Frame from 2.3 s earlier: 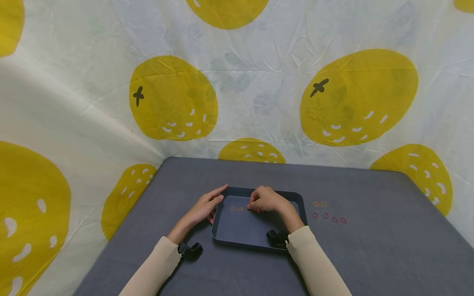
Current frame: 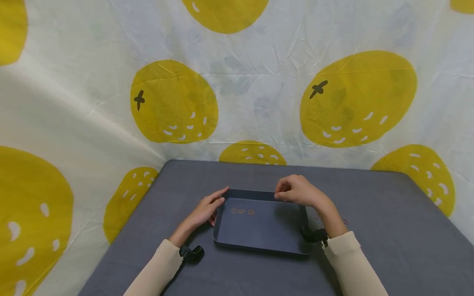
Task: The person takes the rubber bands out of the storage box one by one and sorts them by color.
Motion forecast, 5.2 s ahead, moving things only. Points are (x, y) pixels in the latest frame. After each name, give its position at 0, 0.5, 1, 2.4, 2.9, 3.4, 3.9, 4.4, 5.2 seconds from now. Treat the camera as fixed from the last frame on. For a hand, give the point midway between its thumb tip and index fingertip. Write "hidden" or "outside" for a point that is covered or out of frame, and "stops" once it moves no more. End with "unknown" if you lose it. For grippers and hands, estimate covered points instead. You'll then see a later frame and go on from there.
right hand: (280, 198) (321, 201) (332, 205) stops

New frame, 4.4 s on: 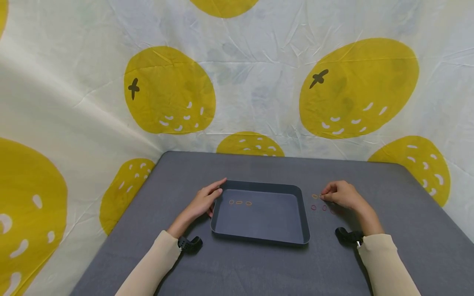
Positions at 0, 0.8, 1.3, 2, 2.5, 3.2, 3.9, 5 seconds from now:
yellow rubber band: (322, 197) (323, 198) (322, 196) (319, 194) (317, 193) (316, 193) (314, 195) (310, 195)
right hand: (328, 198) (329, 199) (329, 198) (326, 195) (325, 194) (324, 194) (322, 196) (317, 197)

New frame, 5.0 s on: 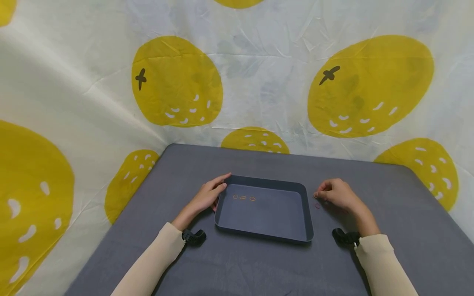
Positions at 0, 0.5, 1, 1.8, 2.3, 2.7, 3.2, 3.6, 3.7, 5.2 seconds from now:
yellow rubber band: (315, 194) (315, 192) (310, 188) (285, 174) (271, 176) (263, 183) (260, 191) (260, 195) (261, 197) (262, 200)
right hand: (322, 196) (321, 194) (316, 188) (291, 173) (277, 176) (269, 183) (266, 191) (266, 196) (266, 197) (268, 200)

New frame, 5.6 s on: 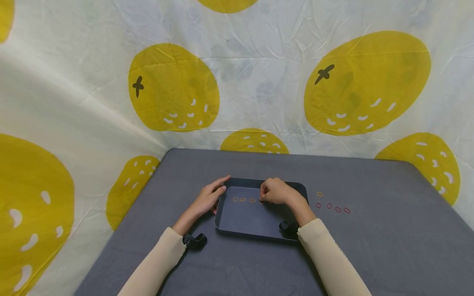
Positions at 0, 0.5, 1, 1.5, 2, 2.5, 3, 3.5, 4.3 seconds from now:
right hand: (266, 201) (266, 200) (263, 202) (264, 203) (263, 202) (263, 199) (269, 195) (288, 189) (328, 191)

